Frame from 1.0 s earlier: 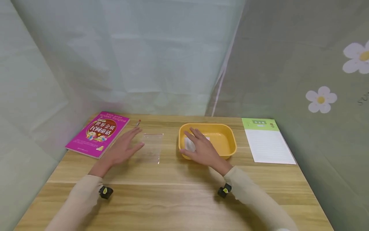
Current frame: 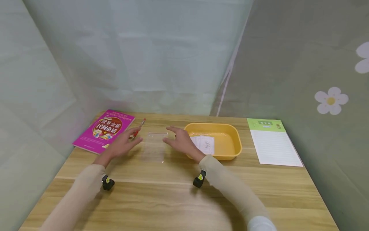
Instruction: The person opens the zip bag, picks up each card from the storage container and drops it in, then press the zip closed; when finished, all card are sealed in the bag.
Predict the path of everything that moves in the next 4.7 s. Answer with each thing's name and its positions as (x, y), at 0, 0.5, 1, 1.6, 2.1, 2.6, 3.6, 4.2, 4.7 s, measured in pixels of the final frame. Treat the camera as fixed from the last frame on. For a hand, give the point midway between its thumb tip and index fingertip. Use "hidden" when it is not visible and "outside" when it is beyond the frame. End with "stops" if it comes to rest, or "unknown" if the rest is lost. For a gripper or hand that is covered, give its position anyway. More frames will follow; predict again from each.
clear plastic zip bag: (155, 147) (155, 147) (155, 147) (154, 147) (153, 148) (154, 148) (174, 149) (196, 151) (204, 155)
left hand: (134, 133) (138, 133) (140, 133) (143, 137) (142, 136) (139, 132) (159, 136) (181, 144) (192, 150)
right hand: (158, 134) (153, 135) (156, 134) (156, 136) (156, 135) (156, 133) (177, 138) (197, 147) (205, 153)

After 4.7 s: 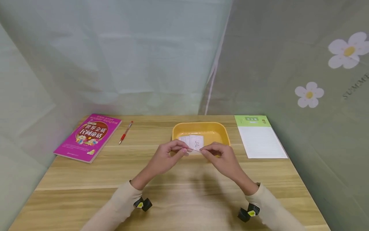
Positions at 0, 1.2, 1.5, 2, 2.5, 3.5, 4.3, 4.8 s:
clear plastic zip bag: (194, 155) (195, 162) (196, 163) (195, 162) (196, 160) (196, 162) stops
left hand: (182, 151) (186, 156) (186, 157) (185, 155) (181, 156) (192, 161) (191, 164) (189, 163)
right hand: (195, 152) (196, 167) (196, 167) (196, 166) (196, 165) (194, 165) (191, 166) (190, 166)

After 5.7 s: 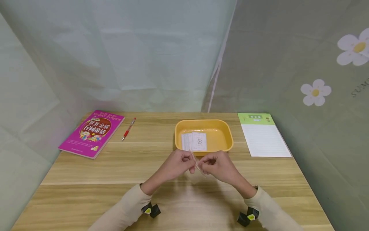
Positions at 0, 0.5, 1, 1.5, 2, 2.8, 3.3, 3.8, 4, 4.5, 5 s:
left hand: (189, 165) (182, 160) (186, 153) (185, 159) (184, 160) (187, 159) (187, 162) (184, 161) (185, 159) (183, 156) (179, 150)
right hand: (193, 166) (194, 163) (195, 164) (199, 156) (198, 155) (197, 154) (199, 154) (199, 156) (198, 156) (201, 151) (205, 139)

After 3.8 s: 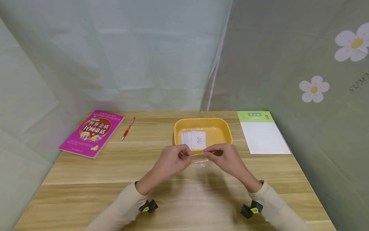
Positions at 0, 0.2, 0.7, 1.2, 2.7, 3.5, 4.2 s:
clear plastic zip bag: (198, 161) (198, 161) (197, 160) (195, 157) (193, 154) stops
left hand: (183, 159) (184, 157) (182, 154) (178, 148) (176, 144) stops
right hand: (198, 155) (197, 154) (200, 149) (204, 138) (196, 134) (195, 137) (199, 133)

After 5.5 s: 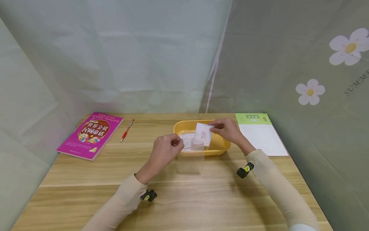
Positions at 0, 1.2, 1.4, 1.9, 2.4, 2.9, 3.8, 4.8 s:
small white printed card: (203, 134) (204, 126) (203, 125) (200, 127) (198, 129) (198, 133) (195, 139) (191, 153)
right hand: (203, 128) (206, 119) (206, 118) (204, 119) (202, 122) (200, 125) (196, 131) (195, 137)

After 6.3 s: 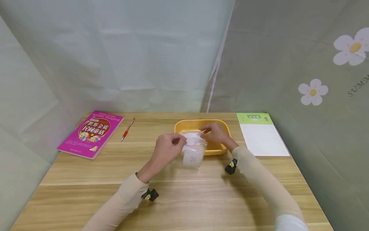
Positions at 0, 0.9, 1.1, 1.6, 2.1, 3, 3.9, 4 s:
small white printed card: (195, 139) (195, 139) (195, 139) (196, 138) (198, 139) (201, 135) (202, 129) (202, 128)
right hand: (194, 133) (193, 136) (193, 136) (195, 134) (197, 132) (201, 128) (205, 122) (205, 121)

